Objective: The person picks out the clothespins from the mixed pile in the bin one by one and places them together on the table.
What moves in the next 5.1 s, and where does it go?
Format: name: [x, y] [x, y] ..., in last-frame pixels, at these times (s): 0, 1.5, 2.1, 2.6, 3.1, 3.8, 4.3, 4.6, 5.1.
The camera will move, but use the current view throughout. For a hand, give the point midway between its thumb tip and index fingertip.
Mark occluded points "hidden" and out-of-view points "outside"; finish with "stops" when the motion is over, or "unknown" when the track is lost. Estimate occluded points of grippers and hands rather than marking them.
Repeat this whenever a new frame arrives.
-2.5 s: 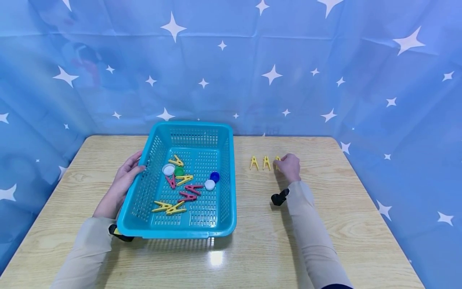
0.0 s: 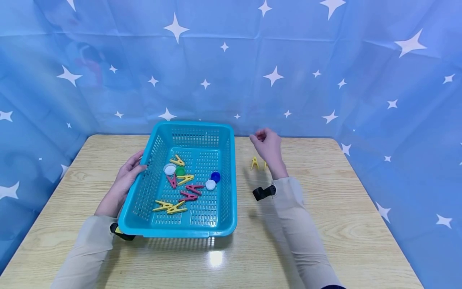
right hand: [258, 136] [186, 144] [180, 155] [183, 161] [186, 159] [188, 158] [193, 162] stops

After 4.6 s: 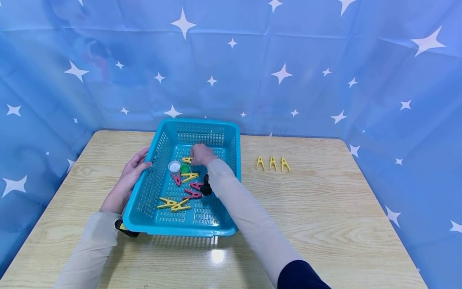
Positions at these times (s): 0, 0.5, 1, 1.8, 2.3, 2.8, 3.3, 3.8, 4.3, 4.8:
yellow clothespin: [188, 160] [191, 160] [192, 145] [200, 132] [215, 130] [235, 131] [257, 134] [282, 145] [297, 154] [301, 161]
right hand: [199, 161] [199, 163] [198, 150] [207, 138] [222, 136] [241, 136] [263, 140] [288, 150] [303, 159] [308, 166]

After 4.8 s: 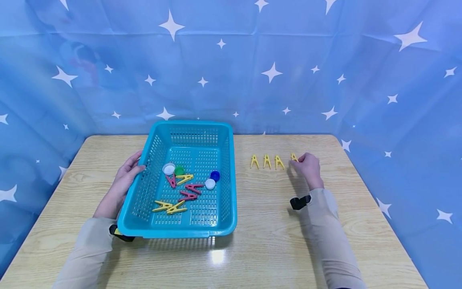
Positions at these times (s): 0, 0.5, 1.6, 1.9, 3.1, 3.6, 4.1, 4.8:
right hand: [301, 163] [300, 165] [297, 166] [298, 160] [261, 138] [225, 139] [195, 149] [173, 164]

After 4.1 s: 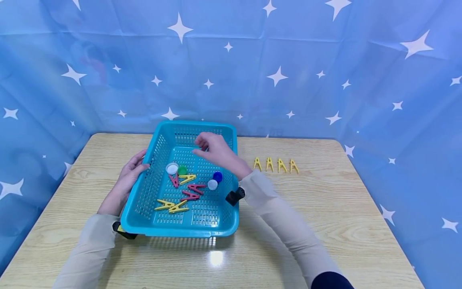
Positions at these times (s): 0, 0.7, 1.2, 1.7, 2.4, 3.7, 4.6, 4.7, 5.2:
right hand: [199, 149] [176, 163] [175, 172] [180, 176] [184, 176] stops

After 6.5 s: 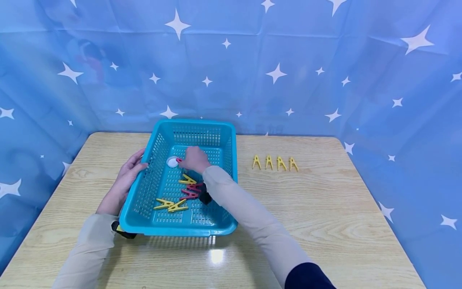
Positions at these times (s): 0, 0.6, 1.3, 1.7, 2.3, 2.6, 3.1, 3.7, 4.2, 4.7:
red clothespin: [180, 161] [181, 149] [196, 141] [212, 142] [237, 147] [249, 151] [261, 162] [259, 171] [258, 175] [257, 175]
right hand: [189, 165] [189, 155] [203, 148] [218, 147] [242, 152] [254, 155] [267, 166] [266, 177] [264, 181] [263, 182]

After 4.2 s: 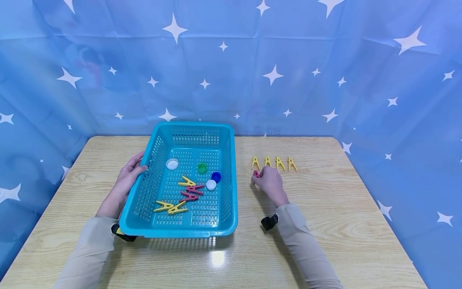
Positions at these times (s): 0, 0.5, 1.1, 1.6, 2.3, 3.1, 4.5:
right hand: [263, 181] [262, 182] [260, 181] [261, 168] [248, 153] [208, 148] [186, 171]

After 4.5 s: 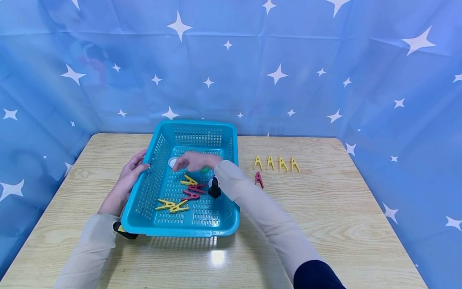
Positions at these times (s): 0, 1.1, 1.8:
yellow clothespin: [190, 181] [193, 183] [199, 185]
right hand: [188, 170] [193, 180] [200, 182]

